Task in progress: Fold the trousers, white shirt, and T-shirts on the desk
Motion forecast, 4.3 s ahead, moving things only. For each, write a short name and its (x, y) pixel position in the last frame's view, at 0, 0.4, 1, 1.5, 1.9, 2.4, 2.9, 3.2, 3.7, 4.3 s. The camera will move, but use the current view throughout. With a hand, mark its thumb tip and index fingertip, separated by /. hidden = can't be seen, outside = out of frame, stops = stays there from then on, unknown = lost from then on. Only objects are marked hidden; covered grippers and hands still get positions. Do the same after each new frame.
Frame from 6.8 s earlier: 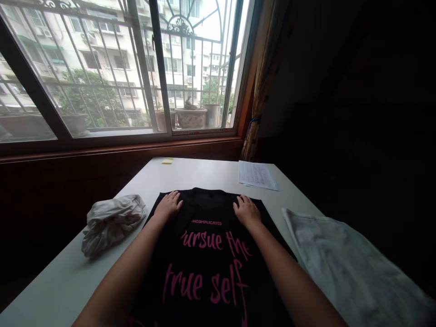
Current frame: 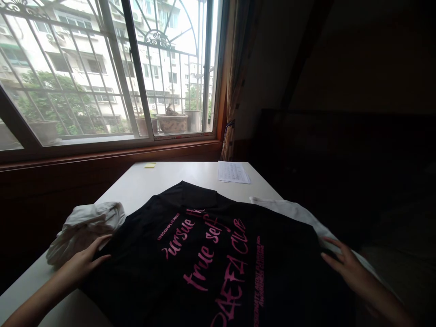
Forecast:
black T-shirt with pink lettering: (215, 263) (219, 264) (226, 264) (231, 260) (228, 254) (211, 246) (213, 243) (209, 245) stops

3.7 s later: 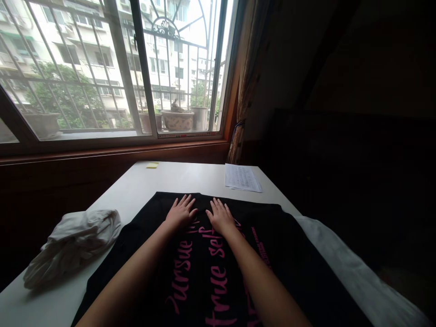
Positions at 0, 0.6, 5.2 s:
left hand: (197, 210)/(196, 200) (188, 221)/(188, 207) unknown

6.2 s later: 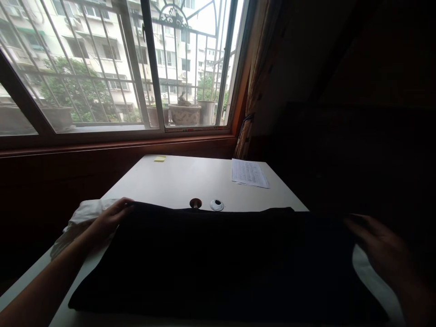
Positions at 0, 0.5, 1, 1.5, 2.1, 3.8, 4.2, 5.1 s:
left hand: (138, 208)/(137, 208) (150, 211)/(147, 207) (141, 204)/(144, 195) (137, 213)/(137, 211) (151, 210)/(148, 209) (166, 212)/(165, 209) (164, 209)/(161, 211) (145, 220)/(139, 209)
right hand: (342, 219)/(337, 216) (297, 213)/(297, 209) (200, 226)/(195, 209) (190, 224)/(187, 221) (219, 223)/(223, 218) (290, 211)/(291, 212) (290, 210)/(290, 211) (306, 241)/(301, 235)

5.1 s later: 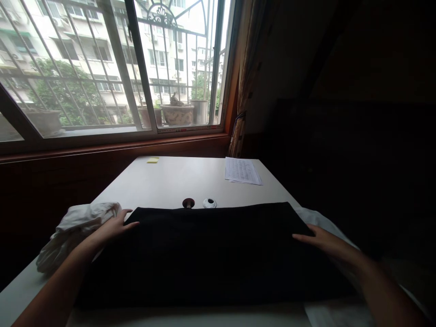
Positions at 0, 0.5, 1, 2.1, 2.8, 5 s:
black T-shirt with pink lettering: (215, 254) (213, 276) hidden (206, 287) (209, 288) (211, 287)
right hand: (294, 234)/(291, 229) (333, 272)/(334, 269) unknown

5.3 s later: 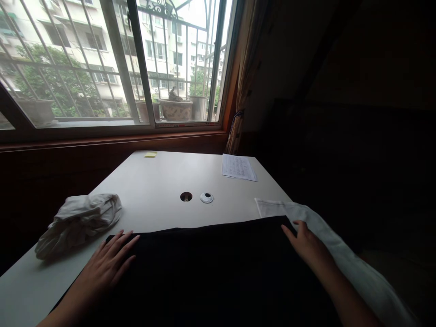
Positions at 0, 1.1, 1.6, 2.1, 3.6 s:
black T-shirt with pink lettering: (204, 277) (208, 285) (204, 277) (204, 286) (159, 299)
left hand: (131, 259)/(138, 237) (75, 284)/(85, 263) (75, 284)/(86, 263) (77, 287)/(87, 263) (81, 297)/(96, 277)

